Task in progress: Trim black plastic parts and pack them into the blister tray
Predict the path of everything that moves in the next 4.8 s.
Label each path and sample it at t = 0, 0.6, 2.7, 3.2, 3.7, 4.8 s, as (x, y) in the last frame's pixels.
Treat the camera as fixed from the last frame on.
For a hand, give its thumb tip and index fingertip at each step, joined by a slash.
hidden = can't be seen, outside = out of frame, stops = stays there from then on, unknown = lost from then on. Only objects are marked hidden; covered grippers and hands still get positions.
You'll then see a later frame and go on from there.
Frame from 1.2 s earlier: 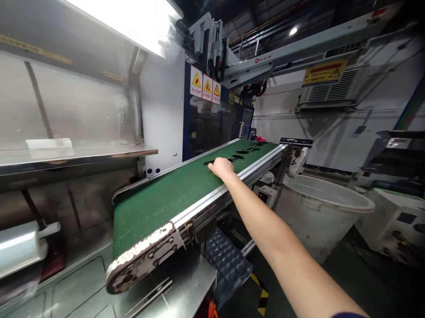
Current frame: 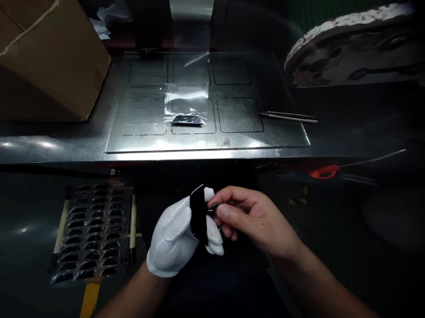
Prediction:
black plastic part: hidden hidden hidden hidden outside (194, 216)
right hand: (212, 207)/(208, 208) (212, 208)/(213, 216) unknown

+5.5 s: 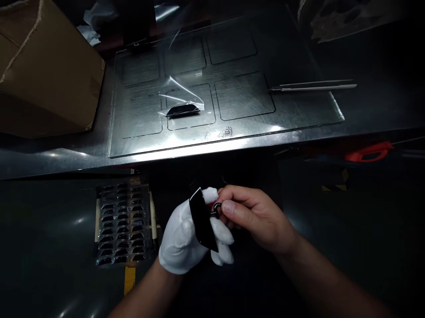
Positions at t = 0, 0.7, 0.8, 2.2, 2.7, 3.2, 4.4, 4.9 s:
black plastic part: (203, 220) (198, 213) (198, 202) hidden hidden (154, 207) (185, 219) (186, 220)
slim utility knife: (315, 87) (315, 87) (315, 87) (315, 87) (315, 87) (300, 92) (203, 209) (205, 215)
left hand: (182, 216)/(209, 191) (175, 211)/(209, 188) (173, 205)/(208, 187) unknown
right hand: (220, 204)/(220, 219) (215, 200)/(216, 213) (216, 202)/(211, 205) unknown

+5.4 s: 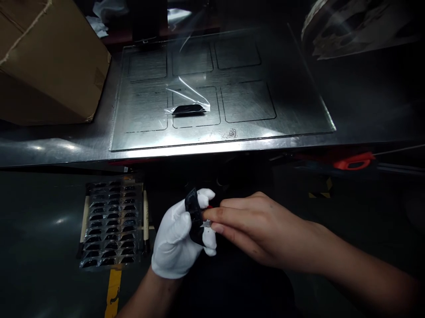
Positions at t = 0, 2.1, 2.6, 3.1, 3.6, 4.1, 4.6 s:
black plastic part: (195, 212) (171, 204) (169, 202) (172, 205) (191, 179) (255, 149) (212, 186)
slim utility knife: (209, 222) (208, 201) (201, 207) (205, 209) (280, 100) (321, 98) (321, 98)
red air blow gun: (353, 162) (353, 162) (353, 162) (353, 162) (353, 162) (353, 162) (302, 223)
left hand: (189, 210)/(209, 199) (166, 202)/(174, 186) (166, 201)/(171, 186) (175, 208)/(173, 190) (180, 181)/(185, 164) (240, 148)/(244, 144) (212, 182)/(212, 181)
right hand: (215, 229)/(200, 221) (220, 207)/(206, 202) (211, 214)/(209, 212) (215, 216)/(210, 215) (286, 102)/(277, 88) (320, 174)/(332, 161) (285, 229)/(286, 222)

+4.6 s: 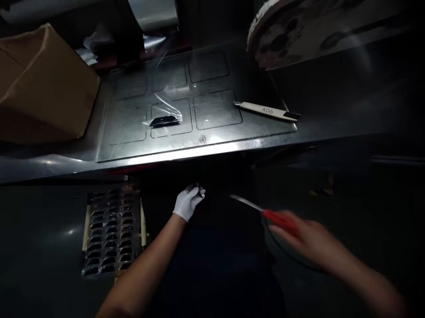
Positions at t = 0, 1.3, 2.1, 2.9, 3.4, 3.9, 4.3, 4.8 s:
black plastic part: (197, 189) (174, 187) (147, 186) (190, 88) (160, 113) stops
black plastic part: (164, 121) (164, 121) (164, 121) (171, 120) (168, 130) (165, 126) stops
slim utility knife: (268, 110) (268, 110) (268, 110) (268, 110) (268, 110) (268, 110) (258, 91) (146, 103)
red air blow gun: (280, 221) (318, 159) (329, 154) stops
left hand: (198, 186)/(198, 185) (168, 186)/(166, 168) (147, 183)/(147, 169) (155, 119)/(166, 125) (162, 143)/(169, 135) (150, 137)/(155, 124) (133, 108)/(138, 102) (145, 119)/(150, 109)
right hand: (265, 227)/(268, 221) (292, 164)/(294, 170) (152, 187)/(157, 190) (193, 90)/(197, 96) (165, 107)/(173, 110) (198, 99)/(202, 103) (256, 100)/(261, 98) (157, 106)/(157, 111)

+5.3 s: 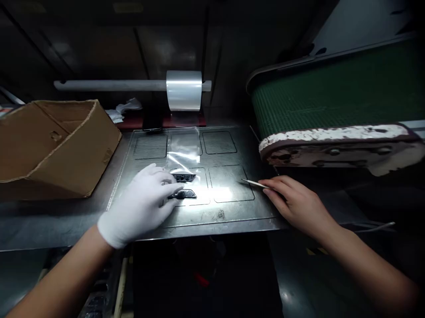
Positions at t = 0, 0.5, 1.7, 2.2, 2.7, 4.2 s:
black plastic part: (184, 178) (184, 178) (184, 178) (184, 178) (184, 178) (187, 168)
black plastic part: (185, 193) (164, 240) (97, 251) hidden hidden hidden
left hand: (177, 195)/(185, 191) (159, 235)/(174, 231) (103, 239)/(103, 241) (95, 245)/(92, 248) (153, 212)/(155, 200) (183, 164)/(188, 163)

